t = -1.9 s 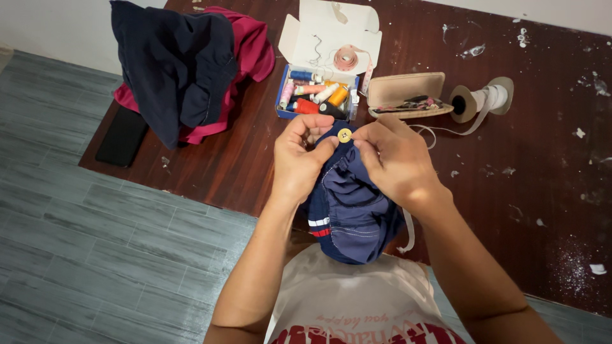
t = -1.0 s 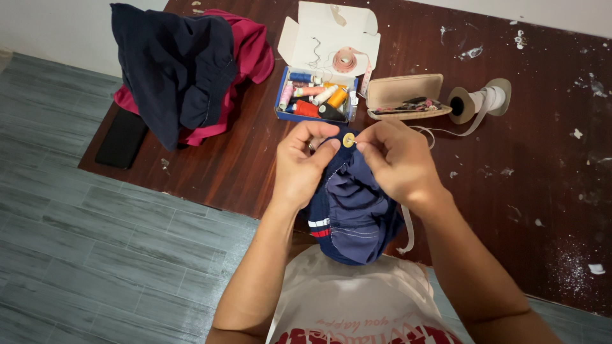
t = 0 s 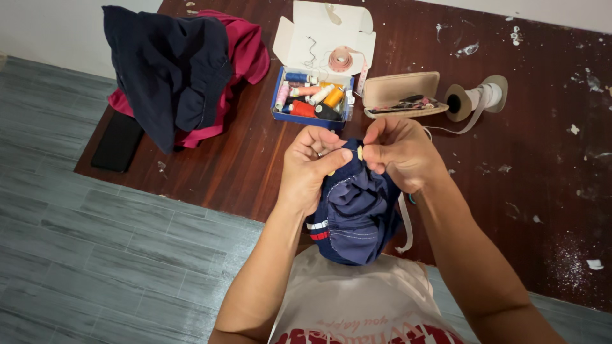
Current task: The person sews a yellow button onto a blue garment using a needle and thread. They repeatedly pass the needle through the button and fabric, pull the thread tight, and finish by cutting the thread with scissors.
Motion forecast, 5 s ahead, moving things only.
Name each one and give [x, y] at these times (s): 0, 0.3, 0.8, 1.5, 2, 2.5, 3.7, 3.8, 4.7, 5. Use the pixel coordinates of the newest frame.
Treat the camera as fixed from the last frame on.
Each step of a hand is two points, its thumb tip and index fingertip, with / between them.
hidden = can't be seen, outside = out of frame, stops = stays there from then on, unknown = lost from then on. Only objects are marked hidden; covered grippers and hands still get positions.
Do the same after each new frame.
yellow button: [361, 152] hidden hidden hidden [347, 133] [363, 136] [348, 131] [348, 132] [352, 139] [351, 139]
left hand: [347, 154]/[333, 141] [345, 147]/[330, 133] [335, 148]/[325, 121] [336, 145]/[335, 135] [342, 146]/[326, 125] [345, 143]/[344, 130] [349, 146]/[350, 132] [349, 146]/[350, 132] [351, 152]/[353, 139] [350, 153]/[352, 139]
right hand: [364, 149]/[369, 139] [361, 144]/[358, 137] [352, 151]/[340, 141] [355, 154]/[344, 142] [369, 128]/[375, 131] [423, 70]/[418, 75] [366, 148]/[366, 141] [367, 147]/[366, 138] [374, 150]/[370, 144] [370, 148]/[367, 145]

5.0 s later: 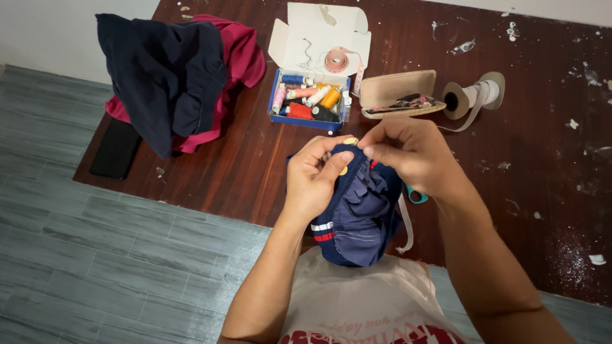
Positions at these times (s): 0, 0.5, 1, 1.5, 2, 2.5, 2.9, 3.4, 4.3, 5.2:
right hand: [370, 150]/[366, 146] [365, 152]/[367, 148] [373, 154]/[370, 148] [371, 154]/[370, 150] [369, 149]/[370, 138] [366, 143]/[374, 130] [358, 140]/[358, 129] [344, 147]/[346, 140] [332, 137]/[331, 133] [333, 134]/[331, 134]

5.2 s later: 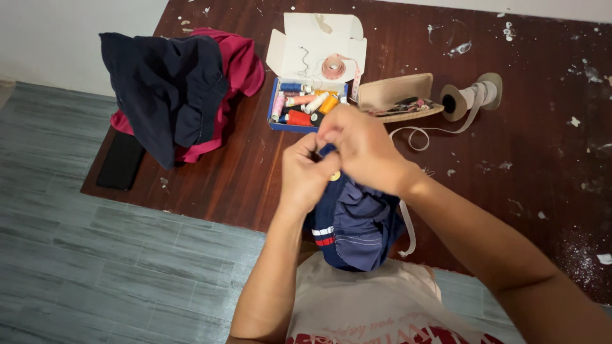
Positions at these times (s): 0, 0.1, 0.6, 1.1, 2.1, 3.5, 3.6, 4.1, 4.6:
left hand: [340, 153]/[342, 141] [342, 152]/[343, 139] [344, 154]/[344, 146] [345, 151]/[338, 151] [336, 148]/[339, 136] [339, 143]/[340, 135] [338, 144]/[338, 136] [334, 142]/[334, 133] [341, 150]/[339, 132]
right hand: [328, 136]/[326, 136] [332, 135]/[328, 133] [335, 142]/[327, 139] [331, 133]/[329, 132] [358, 111]/[354, 114] [346, 132]/[332, 134] [341, 132]/[340, 133] [379, 60]/[371, 65] [369, 97]/[370, 103]

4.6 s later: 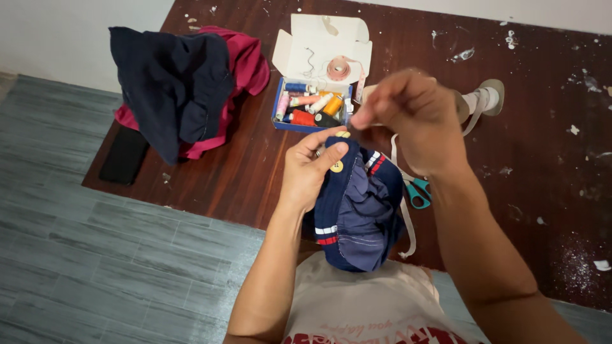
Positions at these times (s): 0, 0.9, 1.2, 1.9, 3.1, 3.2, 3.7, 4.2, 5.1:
yellow button: [342, 135] [344, 135] [346, 137] [347, 136] [349, 142] [350, 142] [350, 142] [350, 146] [349, 153]
left hand: [344, 149]/[343, 132] [348, 149]/[346, 134] [349, 151]/[348, 136] [350, 153]/[348, 138] [354, 159]/[352, 143] [354, 158]/[353, 141] [355, 158]/[353, 142] [359, 163]/[357, 150] [351, 165]/[347, 160]
right hand: [376, 97]/[376, 102] [362, 146]/[359, 141] [363, 145]/[360, 141] [364, 144]/[361, 141] [360, 150]/[363, 145] [361, 148]/[372, 139] [371, 148]/[379, 138] [361, 148]/[358, 132] [341, 142]/[339, 145]

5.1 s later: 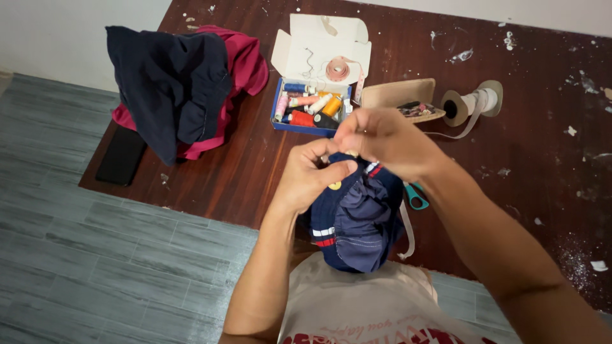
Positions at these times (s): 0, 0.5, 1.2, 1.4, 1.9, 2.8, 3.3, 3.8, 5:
yellow button: [352, 153] [350, 150] [347, 145] [348, 145] [349, 143] [350, 143] [351, 143] [353, 139] [349, 135]
left hand: [353, 165]/[349, 160] [365, 181]/[361, 174] [345, 158]/[345, 147] [345, 157]/[346, 145] [347, 156]/[347, 145] [347, 156]/[347, 144] [349, 156]/[349, 144] [355, 153]/[353, 142] [350, 149]/[349, 136]
right hand: [344, 142]/[342, 144] [345, 154]/[342, 152] [367, 120]/[365, 122] [367, 123]/[369, 122] [370, 133]/[367, 129] [375, 137]/[369, 131] [368, 138]/[367, 133] [359, 147]/[351, 134] [368, 149]/[365, 143]

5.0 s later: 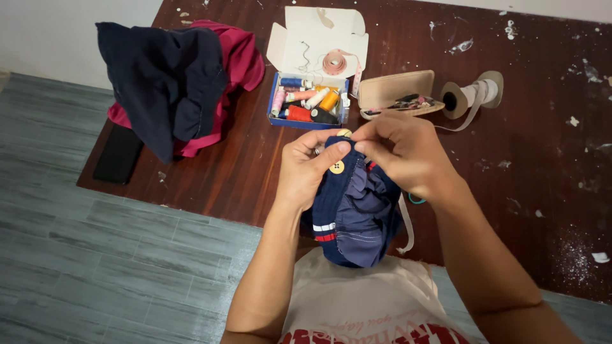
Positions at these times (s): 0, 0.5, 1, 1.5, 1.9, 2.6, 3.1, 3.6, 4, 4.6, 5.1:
yellow button: [344, 133] [345, 134] [346, 135] [347, 140] [344, 138] [346, 146] [348, 151] [348, 148] [348, 146] [343, 141] [342, 140]
left hand: [346, 148]/[345, 134] [347, 148]/[346, 135] [350, 150]/[349, 137] [349, 155]/[348, 142] [348, 154]/[346, 140] [355, 159]/[353, 149] [349, 166]/[344, 160] [353, 168]/[351, 157] [349, 160]/[348, 149] [341, 155]/[341, 143] [340, 154]/[341, 143]
right hand: [363, 147]/[360, 141] [363, 148]/[363, 144] [364, 146]/[362, 144] [356, 147]/[368, 139] [364, 150]/[367, 135] [347, 147]/[350, 145] [334, 140]/[335, 145] [337, 147]/[336, 147] [343, 111]/[343, 115] [358, 124]/[358, 123] [358, 123]/[357, 124]

